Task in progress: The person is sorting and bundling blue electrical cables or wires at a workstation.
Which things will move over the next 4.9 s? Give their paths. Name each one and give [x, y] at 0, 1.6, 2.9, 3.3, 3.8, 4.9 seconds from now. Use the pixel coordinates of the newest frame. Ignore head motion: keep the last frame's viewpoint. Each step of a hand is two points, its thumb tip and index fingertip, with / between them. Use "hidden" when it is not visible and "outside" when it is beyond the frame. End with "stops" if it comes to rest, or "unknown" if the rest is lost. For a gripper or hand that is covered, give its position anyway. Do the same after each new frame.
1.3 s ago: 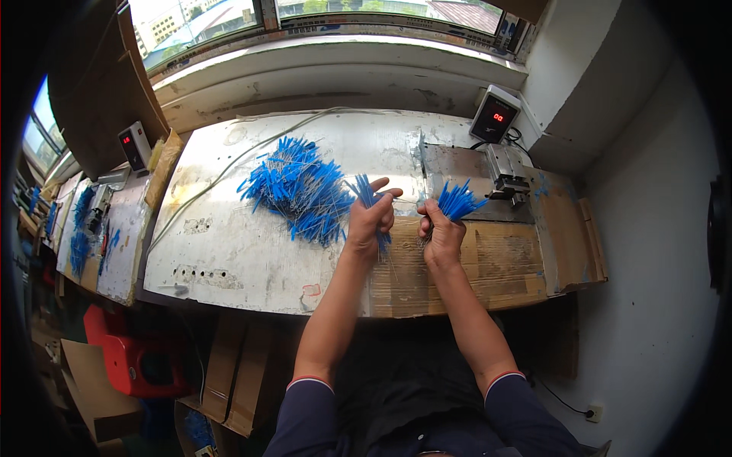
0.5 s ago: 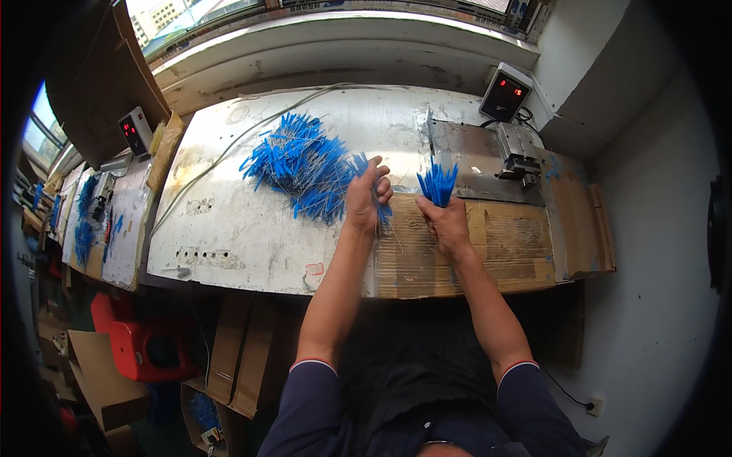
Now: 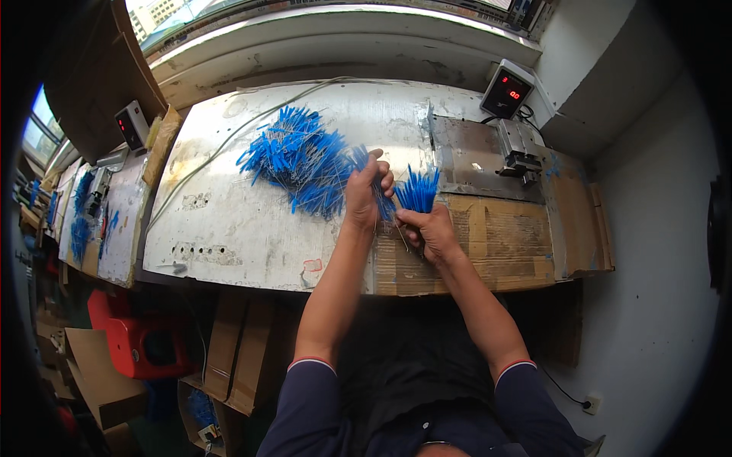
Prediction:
large bundle of blue-tipped wires: [417, 201] [417, 203] [438, 199] [450, 191] [416, 181] [453, 172]
small bunch of blue-tipped wires: [375, 186] [376, 187] [391, 184] [385, 188] [391, 190] [398, 190]
left hand: [371, 155]/[381, 151] [368, 155]/[379, 153] [406, 169]/[414, 171] [377, 157]/[399, 157] [382, 161]/[408, 160] [405, 171]/[415, 172]
right hand: [400, 211]/[400, 214] [399, 212]/[402, 217] [418, 205]/[417, 203] [430, 195]/[429, 195] [400, 190]/[398, 184] [435, 171]/[433, 171]

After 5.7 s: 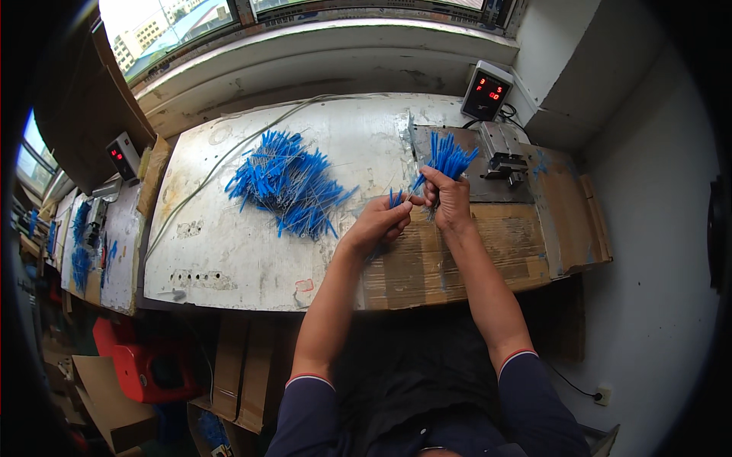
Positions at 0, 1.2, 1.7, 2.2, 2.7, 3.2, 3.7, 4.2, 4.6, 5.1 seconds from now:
large bundle of blue-tipped wires: [447, 168] [490, 167] [426, 181] [439, 173] [458, 162] [497, 153] [464, 184] [442, 193] [441, 196] [408, 194]
small bunch of blue-tipped wires: [393, 206] [384, 206] [396, 207] [401, 196] [404, 194] [409, 194] [363, 175] [344, 174] [332, 183] [368, 176]
left hand: [411, 204]/[420, 204] [398, 188]/[413, 193] [413, 203]/[416, 210] [409, 204]/[414, 188] [408, 202]/[419, 194] [406, 200]/[417, 202] [371, 178]/[376, 182] [350, 175]/[360, 179] [343, 174]/[347, 179] [379, 178]/[381, 181]
right hand: [425, 167]/[431, 176] [479, 153]/[476, 159] [407, 186]/[408, 191] [419, 177]/[419, 185] [435, 161]/[435, 170] [478, 142]/[477, 150] [442, 173]/[443, 178] [422, 186]/[422, 190] [420, 194]/[420, 198] [391, 206]/[391, 199]

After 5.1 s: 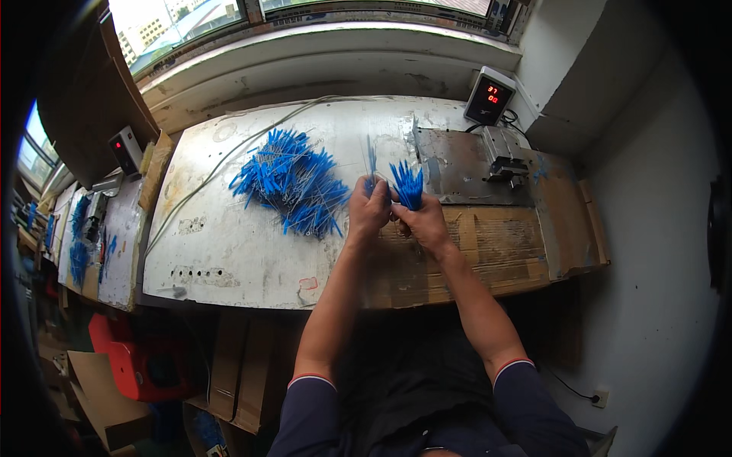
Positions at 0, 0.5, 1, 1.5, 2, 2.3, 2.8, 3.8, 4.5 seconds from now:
large bundle of blue-tipped wires: [409, 195] [438, 186] [427, 174] [461, 164] [442, 178] [439, 178] [454, 182] [429, 196] [450, 189]
small bunch of blue-tipped wires: [371, 177] [373, 174] [396, 196] [396, 194] [383, 191] [387, 198] [390, 201] [363, 185] [362, 187]
left hand: [382, 179]/[383, 182] [377, 178]/[381, 178] [400, 194]/[397, 177] [400, 193]/[400, 184] [392, 187]/[393, 186] [397, 194]/[398, 189] [402, 201]/[401, 197] [371, 178]/[375, 190] [374, 183]/[374, 188]
right hand: [393, 206]/[393, 200] [415, 188]/[416, 193] [406, 175]/[409, 175] [444, 156]/[446, 157] [424, 176]/[427, 176] [418, 178]/[422, 175] [439, 172]/[438, 171] [418, 195]/[411, 199] [430, 187]/[430, 188]

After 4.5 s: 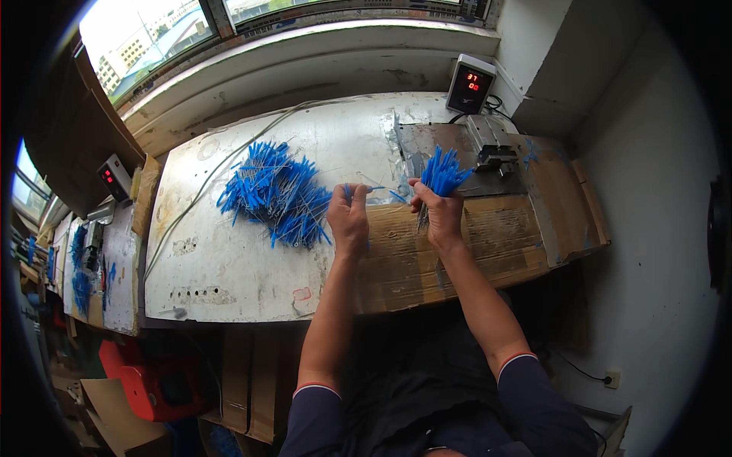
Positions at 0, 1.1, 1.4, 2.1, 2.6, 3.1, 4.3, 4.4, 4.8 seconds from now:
large bundle of blue-tipped wires: [438, 185] [404, 196] [402, 199] [407, 203] [425, 200] [434, 188] [413, 202] [419, 201] [407, 199]
small bunch of blue-tipped wires: [349, 192] [355, 197] [359, 198] [370, 200] [333, 194] [387, 211] [361, 198] stops
left hand: [361, 186]/[361, 192] [367, 186]/[373, 192] [371, 190]/[375, 197] [385, 196]/[384, 196] [344, 182]/[351, 189] [395, 205]/[394, 201] [377, 190]/[382, 196] [359, 183]/[376, 188] [364, 185]/[384, 182]
right hand: [418, 185]/[418, 186] [388, 210]/[388, 202] [386, 216]/[386, 205] [393, 216]/[388, 206] [412, 201]/[406, 200] [424, 181]/[417, 180] [397, 216]/[396, 212] [402, 210]/[401, 206] [387, 209]/[384, 201]

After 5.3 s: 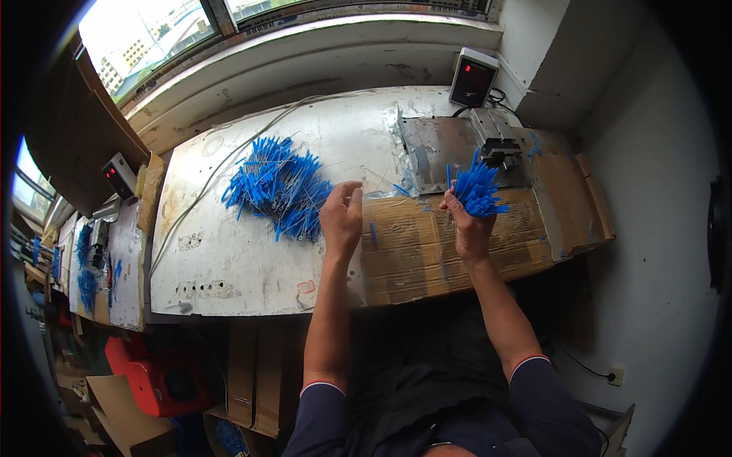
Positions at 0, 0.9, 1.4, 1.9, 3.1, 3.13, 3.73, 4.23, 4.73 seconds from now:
large bundle of blue-tipped wires: [475, 197] [483, 201] [482, 197] [483, 196] [483, 200] [482, 199] [485, 182] [492, 172] [503, 177]
single blue-tipped wire: [389, 183] [405, 186] [401, 177] [457, 184] [469, 191] [468, 191] hidden hidden hidden
left hand: [355, 190]/[356, 184] [381, 186]/[386, 180] [373, 179]/[376, 175] [444, 191]/[445, 191] [416, 140]/[420, 145] [410, 141]/[413, 147] [335, 349]/[333, 352] [236, 418]/[230, 419] [303, 359]/[304, 358]
right hand: [448, 195]/[453, 187] [467, 202]/[465, 200] [465, 202]/[464, 199] [467, 203]/[466, 193] [463, 207]/[464, 199] [461, 207]/[461, 199] [465, 187]/[460, 183] [470, 180]/[463, 178] [481, 184]/[475, 180]

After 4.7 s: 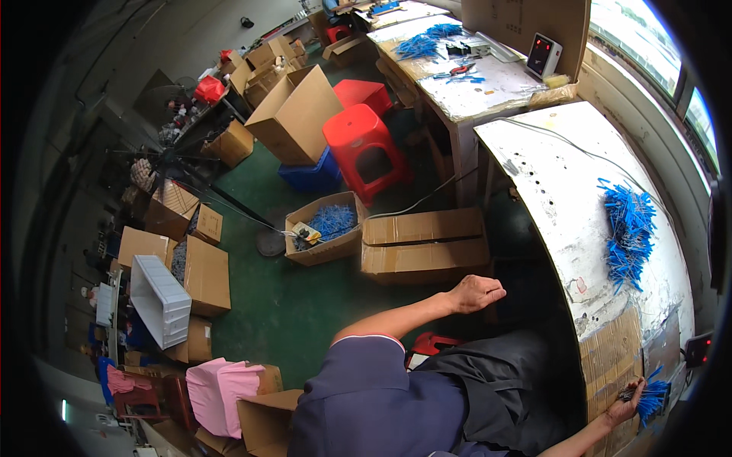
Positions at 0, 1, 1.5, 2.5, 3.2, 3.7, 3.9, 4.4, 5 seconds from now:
large bundle of blue-tipped wires: [647, 398] [642, 391] [641, 386] [643, 381] [639, 381] [637, 381] [633, 374] [641, 373] [645, 382]
left hand: [500, 295]/[495, 295] [641, 361]/[646, 361] [643, 351]/[648, 348] [662, 370]/[661, 368] [636, 404]/[648, 402] [640, 401]/[649, 395] [654, 390]/[659, 384] [651, 355]/[650, 352] [656, 372]/[655, 372]
right hand: [641, 384]/[643, 377] [639, 381]/[641, 378] [638, 373]/[642, 371] [632, 369]/[639, 364] [629, 357]/[640, 353] [631, 356]/[638, 354] [633, 362]/[638, 360] [635, 364]/[642, 361] [641, 368]/[645, 365]

